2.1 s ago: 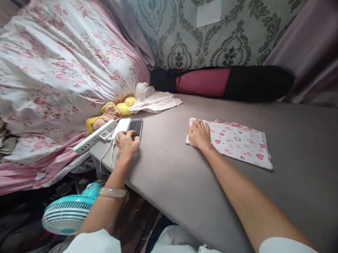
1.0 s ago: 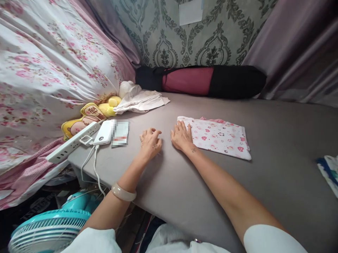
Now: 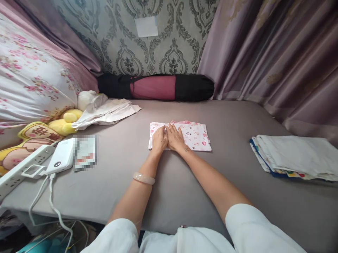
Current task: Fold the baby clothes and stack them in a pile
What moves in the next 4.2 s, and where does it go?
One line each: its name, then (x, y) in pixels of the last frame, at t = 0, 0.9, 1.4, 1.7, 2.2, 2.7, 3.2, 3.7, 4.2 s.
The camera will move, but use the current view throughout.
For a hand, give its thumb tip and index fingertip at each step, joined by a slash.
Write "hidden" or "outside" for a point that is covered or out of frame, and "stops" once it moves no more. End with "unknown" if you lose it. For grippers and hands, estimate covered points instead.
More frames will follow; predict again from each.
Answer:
white baby garment with pink print: (180, 136) (180, 136) (180, 136) (180, 136) (181, 136) (180, 136) (180, 137) (183, 120) (184, 133)
left hand: (164, 133)/(167, 127) (172, 137)/(169, 130) (172, 137)/(169, 130) (173, 138)/(168, 131) (164, 125)/(166, 126) (165, 127)/(164, 125) (163, 128)/(164, 124) (160, 108)/(162, 107) (156, 138)/(165, 136)
right hand: (166, 136)/(166, 127) (182, 133)/(183, 126) (185, 133)/(186, 127) (193, 133)/(196, 126) (198, 127)/(195, 130) (197, 129)/(197, 125) (199, 128)/(198, 127) (211, 113)/(207, 111) (213, 140)/(206, 139)

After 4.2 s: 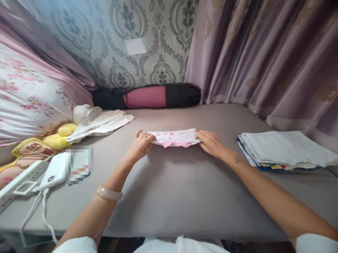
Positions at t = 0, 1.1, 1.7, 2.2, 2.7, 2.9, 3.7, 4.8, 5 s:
white baby garment with pink print: (174, 137) (172, 144) stops
left hand: (149, 144)/(157, 141) (175, 145)/(172, 138) (172, 139)/(171, 133) (171, 138)/(169, 132) (170, 139)/(169, 134) (168, 139)/(165, 134) (162, 138)/(156, 134) (155, 145)/(151, 140) (153, 145)/(151, 140)
right hand: (201, 141)/(195, 140) (177, 145)/(176, 137) (174, 140)/(171, 133) (175, 140)/(172, 133) (176, 140)/(173, 134) (178, 139)/(176, 133) (182, 138)/(182, 132) (185, 137)/(188, 132) (183, 137)/(186, 131)

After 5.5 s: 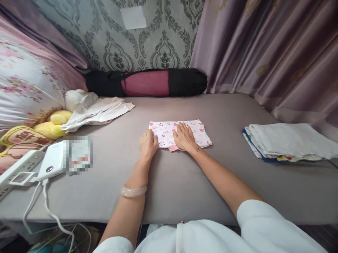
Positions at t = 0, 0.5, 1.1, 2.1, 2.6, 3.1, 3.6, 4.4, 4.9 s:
left hand: (155, 136)/(154, 130) (151, 134)/(151, 129) (145, 133)/(146, 130) (140, 133)/(141, 130) (139, 134)/(140, 129) (159, 137)/(162, 132) (165, 137)/(163, 131) (173, 143)/(167, 133) (173, 143)/(166, 133)

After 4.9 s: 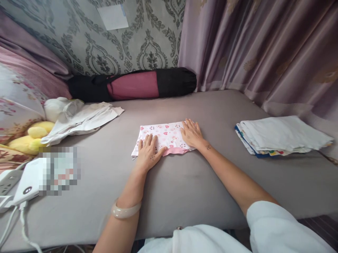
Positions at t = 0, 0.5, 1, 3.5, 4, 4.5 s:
white baby garment with pink print: (167, 138) (167, 138) (169, 137) (320, 121) (298, 128) hidden
left hand: (165, 147)/(157, 137) (162, 145)/(157, 137) (141, 137)/(138, 138) (270, 124)/(264, 127) (259, 132)/(252, 135) (236, 141)/(233, 142)
right hand: (181, 129)/(183, 122) (187, 126)/(186, 123) (196, 127)/(195, 130) outside (323, 118)/(318, 117) unknown

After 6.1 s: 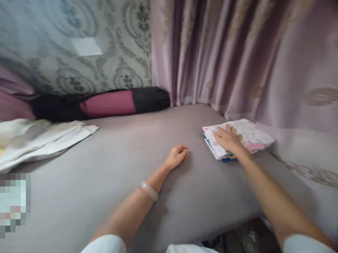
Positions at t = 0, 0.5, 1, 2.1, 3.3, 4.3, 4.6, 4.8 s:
plain white long-sleeved baby shirt: (40, 141) (40, 141) (40, 141) (45, 137) (96, 119) (124, 142) (129, 138) (137, 136)
left hand: (189, 151)/(189, 150) (175, 145)/(178, 144) (100, 144)/(99, 146) (16, 142)/(11, 146) (64, 103)/(80, 103) (102, 131)/(103, 131) (114, 138)/(116, 139) (118, 135)/(118, 136)

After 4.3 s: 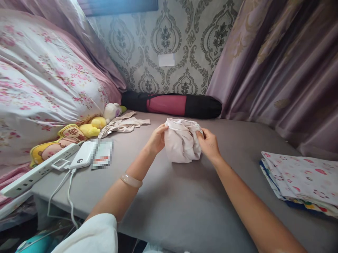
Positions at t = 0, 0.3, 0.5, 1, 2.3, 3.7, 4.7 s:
plain white long-sleeved baby shirt: (183, 140) (190, 138) (198, 139) (207, 141) (195, 117) (187, 169) (184, 166)
left hand: (171, 126)/(170, 126) (179, 135)/(177, 135) (183, 133)/(180, 134) (163, 99)/(164, 100) unknown
right hand: (196, 131)/(194, 129) (208, 118)/(206, 119) (222, 110)/(220, 110) (261, 105)/(249, 114) (232, 94)/(230, 99) (214, 131)/(212, 133) (198, 136)/(197, 135)

